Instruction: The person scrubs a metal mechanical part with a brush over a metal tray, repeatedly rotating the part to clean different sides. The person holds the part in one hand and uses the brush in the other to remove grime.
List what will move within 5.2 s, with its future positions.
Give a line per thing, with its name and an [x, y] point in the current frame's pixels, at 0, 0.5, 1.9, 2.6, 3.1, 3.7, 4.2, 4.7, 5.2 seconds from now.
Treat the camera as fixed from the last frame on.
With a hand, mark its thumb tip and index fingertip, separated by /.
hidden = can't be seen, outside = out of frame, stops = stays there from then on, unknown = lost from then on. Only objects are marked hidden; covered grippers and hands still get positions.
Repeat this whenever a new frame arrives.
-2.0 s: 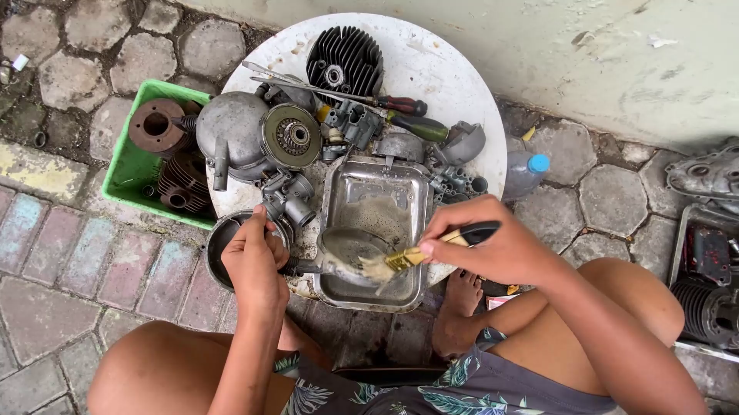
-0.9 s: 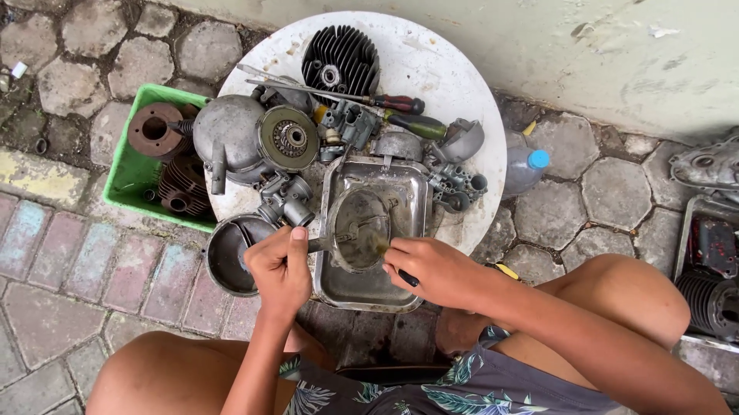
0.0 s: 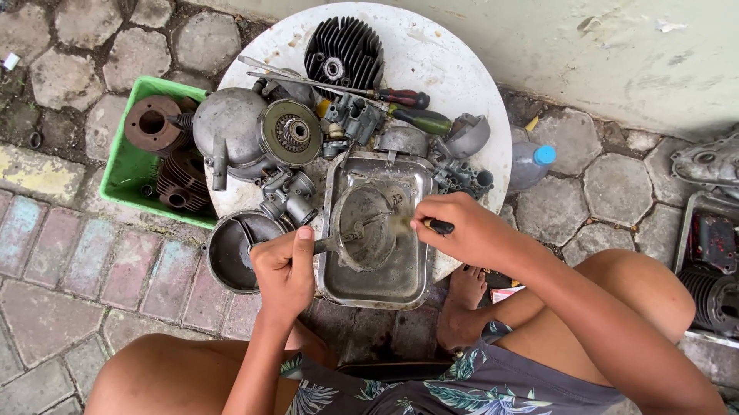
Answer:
paintbrush with black-tipped wooden handle: [419, 219] [423, 251] [393, 227] [398, 201] [406, 213] [417, 213] [402, 212] [392, 245] [398, 207]
left hand: [302, 226]/[295, 279] [286, 218]/[287, 270] [293, 220]/[291, 273] [297, 226]/[299, 279] [295, 220]/[288, 273] stops
right hand: [418, 224]/[427, 237] [423, 259]/[426, 268] [391, 236]/[380, 239] [393, 204]/[387, 208] [407, 218]/[404, 226] [418, 218]/[414, 228] [399, 224]/[394, 230] [386, 253]/[383, 262] [397, 219]/[390, 224]

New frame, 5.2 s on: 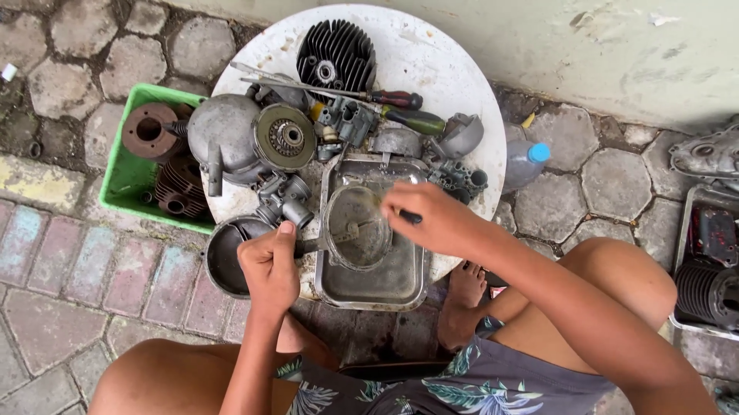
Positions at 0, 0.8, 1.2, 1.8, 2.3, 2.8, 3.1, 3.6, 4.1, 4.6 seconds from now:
paintbrush with black-tipped wooden handle: [391, 209] [382, 232] [386, 243] [387, 224] [379, 227] [377, 226] [377, 211] [383, 236] [390, 209] [379, 235]
left hand: [285, 225]/[280, 274] [281, 224]/[279, 274] [284, 224]/[283, 275] [282, 222]/[284, 277] [283, 222]/[283, 275] [283, 222]/[284, 276] [286, 224]/[284, 279] [282, 223]/[280, 273] [287, 225]/[284, 279] [303, 229]/[282, 277]
right hand: [391, 220]/[384, 226] [392, 249]/[393, 258] [378, 255]/[381, 265] [392, 239]/[392, 246] [370, 233]/[367, 241] [379, 238]/[379, 242] [363, 219]/[353, 216] [379, 246]/[368, 248] [379, 214]/[367, 209] [358, 240]/[346, 246]

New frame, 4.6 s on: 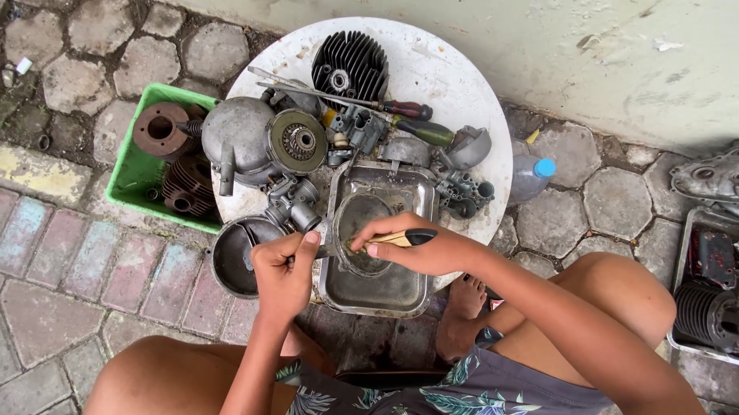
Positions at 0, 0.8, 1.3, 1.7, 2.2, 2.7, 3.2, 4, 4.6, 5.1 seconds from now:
paintbrush with black-tipped wooden handle: [388, 240] [395, 207] [400, 234] [403, 216] [397, 233] [396, 213] [394, 233] [393, 229] [394, 243] [393, 247]
left hand: [312, 230]/[290, 277] [308, 233]/[285, 272] [295, 221]/[287, 273] stops
right hand: [367, 243]/[355, 249] [393, 214]/[380, 214] [401, 243]/[388, 249] [398, 219]/[384, 223] [388, 243]/[379, 246] [392, 224]/[377, 225] [392, 245]/[381, 245] [396, 229]/[390, 231] [383, 246]/[376, 253] [391, 259]/[386, 263]

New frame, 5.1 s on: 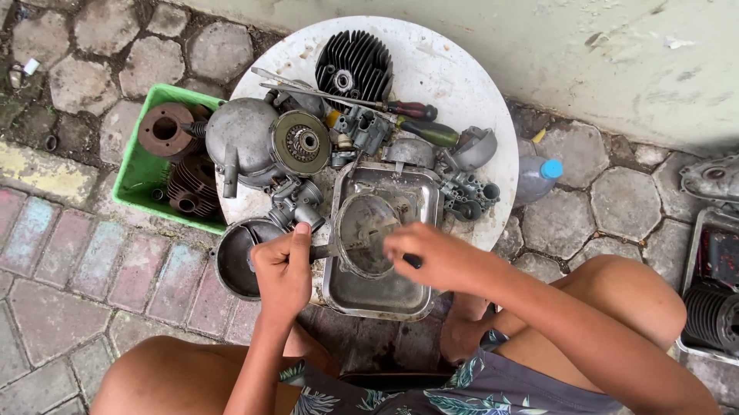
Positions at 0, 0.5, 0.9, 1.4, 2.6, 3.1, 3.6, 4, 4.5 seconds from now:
paintbrush with black-tipped wooden handle: [397, 250] [396, 244] [389, 231] [389, 237] [400, 221] [398, 243] [397, 246] [395, 246] [392, 233]
right hand: [395, 263]/[390, 267] [369, 248]/[361, 255] [378, 238]/[367, 230] [370, 245]/[361, 242] [395, 228]/[390, 232] [375, 251]/[369, 255] [393, 254]/[383, 261] [379, 257]/[370, 262] [398, 249]/[397, 260]

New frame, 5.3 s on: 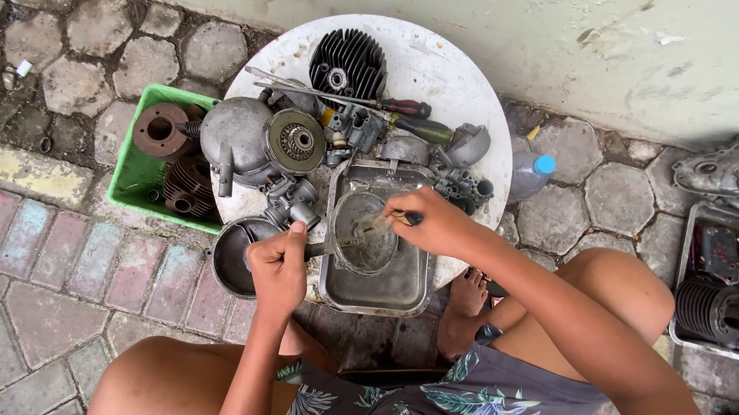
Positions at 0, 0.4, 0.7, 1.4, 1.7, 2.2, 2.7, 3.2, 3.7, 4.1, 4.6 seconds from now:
paintbrush with black-tipped wooden handle: [393, 217] [401, 218] [411, 210] [399, 208] [401, 206] [394, 214] [409, 213] [406, 227] [403, 230] [408, 259] [413, 238]
left hand: [297, 224]/[288, 276] [296, 215]/[291, 272] [298, 214]/[287, 267] [294, 212]/[286, 265] [294, 214]/[287, 266] [294, 215]/[289, 268] [295, 216]/[287, 266] [296, 214]/[289, 267] [301, 218]/[290, 272] [306, 232]/[300, 288] [304, 233]/[299, 287]
right hand: [394, 232]/[388, 232] [400, 235]/[392, 225] [401, 207]/[401, 207] [392, 215]/[391, 211] [393, 210]/[392, 210] [394, 208]/[377, 212] [404, 221]/[398, 229] [404, 237]/[400, 244] [400, 233]/[396, 234] [409, 266]/[400, 268] [411, 253]/[400, 247]

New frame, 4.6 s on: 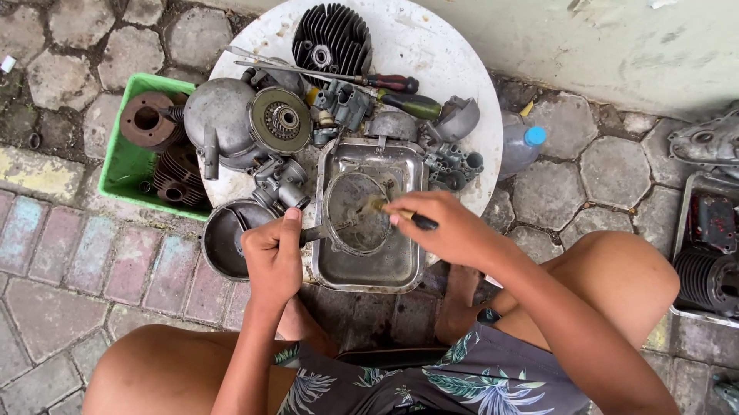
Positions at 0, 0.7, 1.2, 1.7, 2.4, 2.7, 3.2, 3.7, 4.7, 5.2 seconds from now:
paintbrush with black-tipped wooden handle: [400, 212] [406, 211] [397, 238] [396, 199] [404, 204] [401, 201] [393, 233] [391, 223] [416, 249] [392, 260]
left hand: [288, 210]/[285, 264] [291, 206]/[285, 261] [279, 204]/[288, 256] [250, 199]/[275, 237] [269, 195]/[272, 243] [282, 200]/[276, 244] [280, 200]/[287, 250] [266, 199]/[287, 248] [258, 196]/[285, 244] [255, 196]/[284, 244]
right hand: [397, 227]/[386, 222] [402, 219]/[394, 217] [395, 243]/[386, 250] [392, 204]/[385, 199] [404, 211]/[395, 213] [399, 208]/[392, 213] [391, 244]/[383, 251] [387, 219]/[374, 225] [410, 251]/[416, 265] [393, 271]/[392, 278]

